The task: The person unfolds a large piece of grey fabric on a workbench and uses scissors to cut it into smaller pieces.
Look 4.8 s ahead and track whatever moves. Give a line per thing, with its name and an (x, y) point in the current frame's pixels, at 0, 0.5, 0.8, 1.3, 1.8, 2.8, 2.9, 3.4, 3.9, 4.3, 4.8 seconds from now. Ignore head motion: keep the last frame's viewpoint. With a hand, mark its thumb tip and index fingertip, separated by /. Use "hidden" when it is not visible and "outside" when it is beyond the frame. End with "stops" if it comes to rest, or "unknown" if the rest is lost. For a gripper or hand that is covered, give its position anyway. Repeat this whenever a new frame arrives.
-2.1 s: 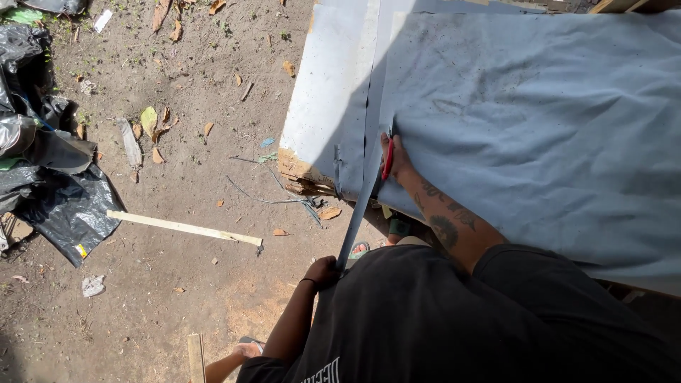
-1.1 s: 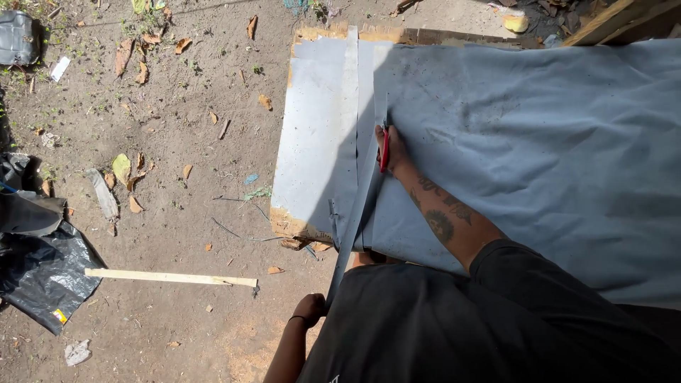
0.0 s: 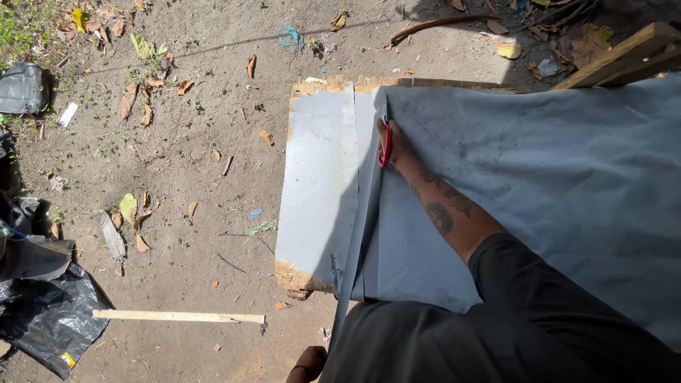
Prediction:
red-handled scissors: (386, 138) (388, 120) (379, 143) (425, 226) (518, 272) (386, 274) (370, 252) (396, 289) (536, 352) (596, 242) (603, 167)
large grey fabric sheet: (537, 186) (537, 186) (537, 186) (537, 186) (537, 186) (537, 186) (537, 186) (537, 186) (537, 186) (600, 208) (593, 211)
grey fabric strip: (350, 165) (350, 165) (350, 165) (350, 165) (345, 213) (311, 323) stops
grey fabric strip: (362, 218) (364, 204) (366, 215) (375, 238) (439, 193) (318, 222) (324, 212) (350, 219) stops
left hand: (329, 362)/(328, 364) (334, 351)/(336, 358) (334, 329)/(332, 330) (376, 260)/(368, 244) (322, 279)/(318, 280) outside outside (275, 345)/(273, 343) (412, 314)/(412, 292) (471, 231)/(447, 208) (475, 167)/(454, 146)
right hand: (377, 117)/(378, 132) (380, 96)/(381, 110) (363, 147)/(371, 141) (408, 247)/(409, 216) (492, 273)/(506, 254) (354, 277)/(365, 253) (343, 253)/(352, 234) (381, 280)/(389, 272) (529, 336)/(546, 336) (581, 244)/(602, 235) (589, 175)/(609, 160)

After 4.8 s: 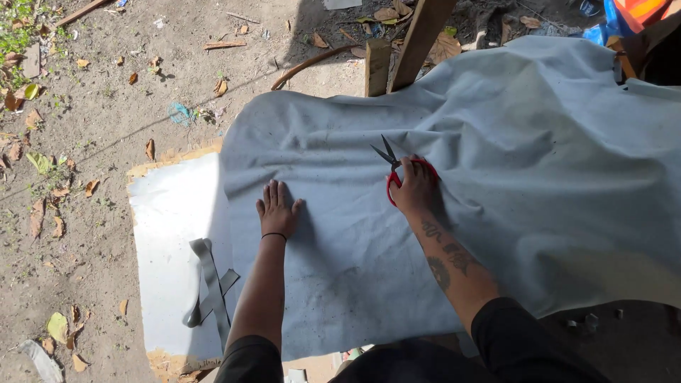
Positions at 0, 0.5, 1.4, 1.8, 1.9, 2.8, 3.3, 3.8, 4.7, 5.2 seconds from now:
red-handled scissors: (398, 167) (398, 175) outside outside outside outside outside (217, 359) (215, 338) (210, 331)
large grey fabric sheet: (458, 197) (433, 189) (428, 219) (420, 229) (414, 231) (407, 236) (392, 240) (386, 238) (436, 187) (436, 187)
grey fabric strip: hidden hidden hidden hidden hidden hidden hidden (200, 372) (225, 358) (232, 360)
left hand: (301, 199)/(281, 184) (265, 327)/(252, 326) (233, 348)/(249, 355) (237, 355)/(241, 357) (232, 360)/(238, 361) (232, 367)/(232, 364) (214, 381)/outside outside (225, 382)/(232, 380) outside/(240, 379)
right hand: (390, 178)/(400, 160) (384, 187)/(397, 170) outside outside outside outside (199, 381)/(218, 357) (199, 350)/(219, 330) (199, 327)/(218, 310) (194, 324)/(213, 301)

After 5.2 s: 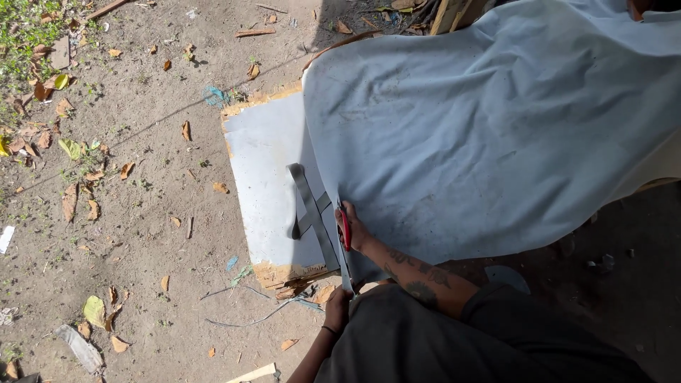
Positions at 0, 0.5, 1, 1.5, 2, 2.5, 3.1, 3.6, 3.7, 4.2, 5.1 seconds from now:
red-handled scissors: (344, 222) (343, 211) (343, 199) (338, 187) (332, 165) (326, 141) (320, 120) (318, 113) (317, 105) (309, 89) (334, 114)
grey fabric strip: (345, 266) (346, 262) (348, 256) (344, 248) (347, 240) (346, 227) (342, 215) (339, 207) (341, 206) (337, 190) (313, 173)
left hand: (350, 291)/(353, 282) (359, 293)/(355, 291) (355, 296)/(351, 299) (355, 298)/(342, 306) (363, 308)/(360, 309) (362, 307)/(357, 311) (357, 306)/(354, 311) (361, 311)/(361, 314) (361, 313)/(362, 316) (362, 310)/(367, 314) (328, 262)/(333, 260)
right hand: (336, 209)/(337, 203) (333, 198)/(338, 195) (334, 186)/(337, 183) (327, 175)/(329, 183) (321, 151)/(327, 164) (315, 127)/(321, 135) (307, 108)/(311, 123) (304, 96)/(307, 107) (303, 86)/(307, 92) (295, 70)/(305, 86) (322, 104)/(324, 116)

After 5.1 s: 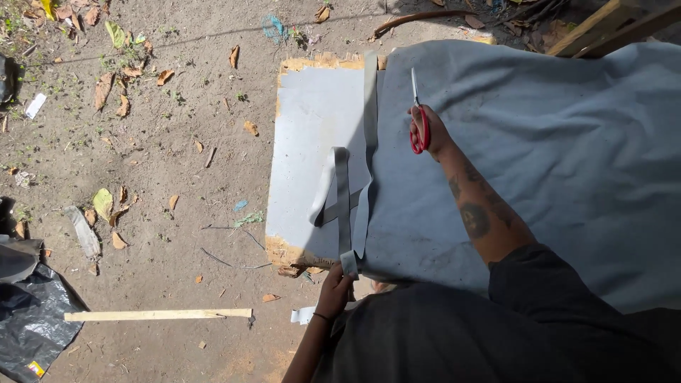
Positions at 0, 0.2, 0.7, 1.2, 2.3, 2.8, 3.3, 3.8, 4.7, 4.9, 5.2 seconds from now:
red-handled scissors: (419, 119) (450, 202) (458, 330) (420, 347) (389, 360) (378, 341) (380, 334) (383, 329) (386, 294) (388, 280) (382, 275)
large grey fabric sheet: (532, 168) (532, 168) (532, 168) (532, 168) (521, 226) (510, 230) (514, 232) (520, 229) (533, 196) stops
grey fabric strip: (368, 170) (372, 157) (373, 131) (354, 148) stops
grey fabric strip: hidden hidden hidden hidden hidden hidden hidden (372, 303) (371, 301) (372, 297) (366, 284)
left hand: (353, 272)/(357, 269) (338, 248)/(326, 249) (362, 187)/(361, 168) (379, 300)/(380, 290) (380, 299)/(377, 298) (376, 315)/(372, 304) (375, 313)/(373, 305) (375, 321)/(371, 314) (370, 325)/(367, 319) (367, 327)/(364, 320) (362, 322)/(360, 312)
right hand: (413, 104)/(406, 116) (448, 189)/(439, 193) (458, 317)/(449, 312) (411, 338)/(410, 332) (387, 354)/(382, 338) (374, 331)/(373, 313) (374, 321)/(369, 316) (377, 316)/(375, 320) (380, 278)/(377, 280) (383, 266)/(380, 265) (376, 261)/(376, 268)

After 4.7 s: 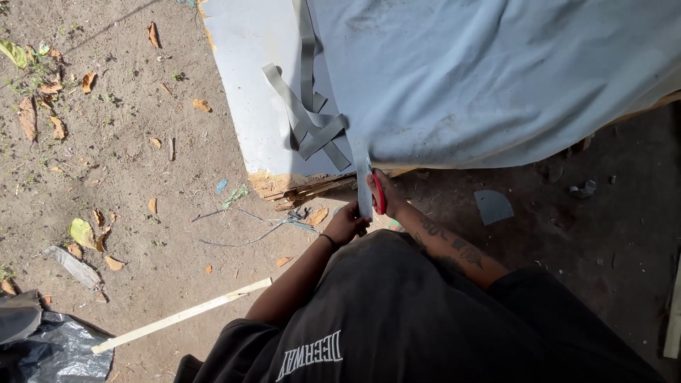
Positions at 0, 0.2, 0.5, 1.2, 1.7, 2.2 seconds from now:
red-handled scissors: (377, 188) (375, 180) (367, 173) (363, 151) (360, 129) (351, 102)
grey fabric strip: (364, 197) (364, 194) (356, 189) (349, 181) (346, 177) (339, 161)
left hand: (371, 218)/(366, 215) (369, 222)/(364, 218) (364, 223)/(360, 216) (352, 224)/(349, 227) (348, 227)/(343, 231) (346, 227)/(338, 232)
right hand: (366, 175)/(365, 180) (366, 167)/(365, 170) (357, 160)/(360, 170) (350, 134)/(355, 148) (348, 111)/(351, 124) (341, 82)/(341, 97)

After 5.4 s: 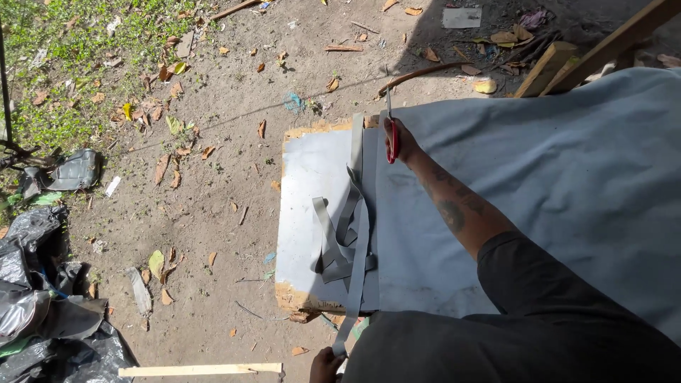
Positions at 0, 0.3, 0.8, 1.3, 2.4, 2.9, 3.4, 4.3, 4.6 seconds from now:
red-handled scissors: (392, 132) (439, 232) (476, 377) outside outside (399, 382) (391, 364) (391, 333) (390, 323)
large grey fabric sheet: (537, 191) (537, 191) (537, 191) (537, 191) (532, 264) (531, 259) (522, 267) (517, 261) (517, 261)
grey fabric strip: (361, 243) (359, 236) (334, 204) (328, 211) stops
left hand: (344, 347)/(340, 345) (337, 279)/(334, 272) (336, 266)/(332, 262) (395, 320)/(379, 306) (387, 355)/(389, 359) (387, 359)/(387, 366) (381, 360)/(378, 368) (374, 363)/(368, 370) (373, 364)/(368, 371)
right hand: (385, 119)/(383, 127) (437, 216)/(427, 219) (483, 363)/(470, 352) outside (391, 375)/(388, 365) (391, 368)/(388, 374) (383, 349)/(384, 344) (383, 319)/(385, 312) (382, 311)/(388, 301)

